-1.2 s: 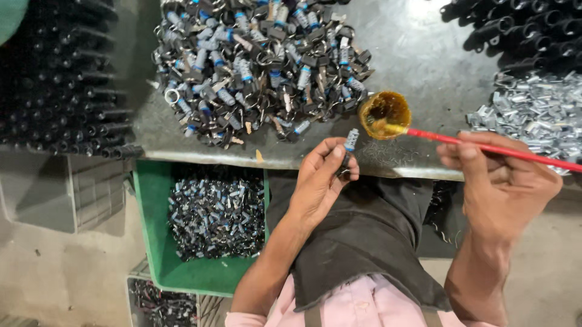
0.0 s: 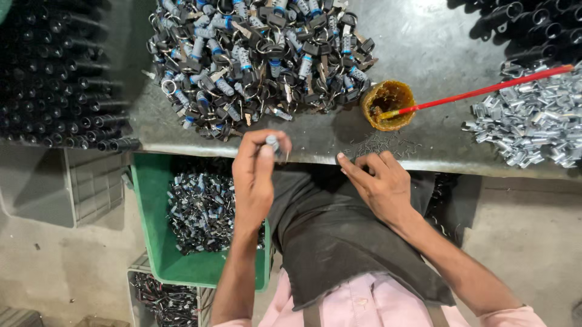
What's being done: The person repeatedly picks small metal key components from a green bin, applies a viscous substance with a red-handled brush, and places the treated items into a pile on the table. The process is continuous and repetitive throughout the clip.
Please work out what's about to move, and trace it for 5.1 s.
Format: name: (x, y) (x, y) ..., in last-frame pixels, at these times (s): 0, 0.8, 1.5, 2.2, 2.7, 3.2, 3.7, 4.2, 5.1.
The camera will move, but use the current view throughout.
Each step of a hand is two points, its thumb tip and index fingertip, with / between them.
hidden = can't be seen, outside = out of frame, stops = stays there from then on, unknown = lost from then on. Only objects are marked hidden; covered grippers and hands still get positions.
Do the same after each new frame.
red-handled brush: (475, 93) (475, 93) (475, 93) (476, 103) (476, 144) (455, 140) stops
grey lock cylinder with keys: (273, 144) (324, 168) (331, 166) (351, 155) (354, 142) hidden hidden hidden hidden
grey lock cylinder with keys: (280, 114) (280, 114) (280, 114) (280, 114) (280, 114) (280, 114) (276, 143) (335, 175) (336, 171)
left hand: (269, 148)/(279, 141) (335, 167)/(332, 166) (327, 173)/(334, 161) (343, 165)/(345, 154) (345, 141)/(355, 136) (259, 181)/(258, 171) (276, 141)/(282, 139) (329, 181)/(335, 171) (328, 177)/(332, 167)
right hand: (348, 172)/(338, 158) (345, 173)/(349, 167) (340, 174)/(347, 168) (452, 112)/(460, 99) (477, 142)/(478, 141) (355, 183)/(353, 165) (344, 178)/(341, 169) (345, 184)/(351, 177) (415, 153)/(443, 131)

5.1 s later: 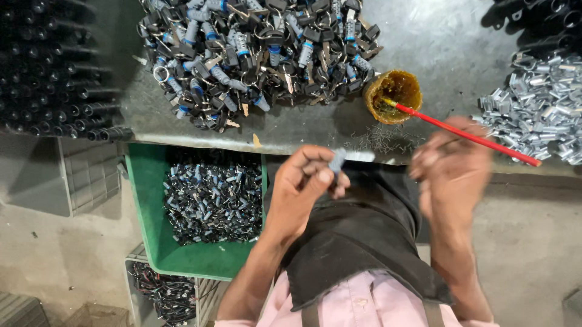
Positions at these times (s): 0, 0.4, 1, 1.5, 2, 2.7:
red-handled brush: (462, 133) (481, 136) (467, 116) stops
grey lock cylinder with keys: (335, 165) (351, 128) (281, 209) hidden hidden hidden
grey lock cylinder with keys: hidden hidden hidden hidden (232, 110) (334, 175)
left hand: (327, 172)/(331, 161) (340, 128)/(350, 122) (282, 211)/(289, 198) (308, 56)/(290, 42) (242, 105)/(234, 99) (328, 181)/(335, 169)
right hand: (418, 147)/(447, 123) (499, 134)/(492, 133) (373, 178)/(373, 157) (331, 162)/(323, 136) (343, 173)/(350, 173) (348, 184)/(353, 178)

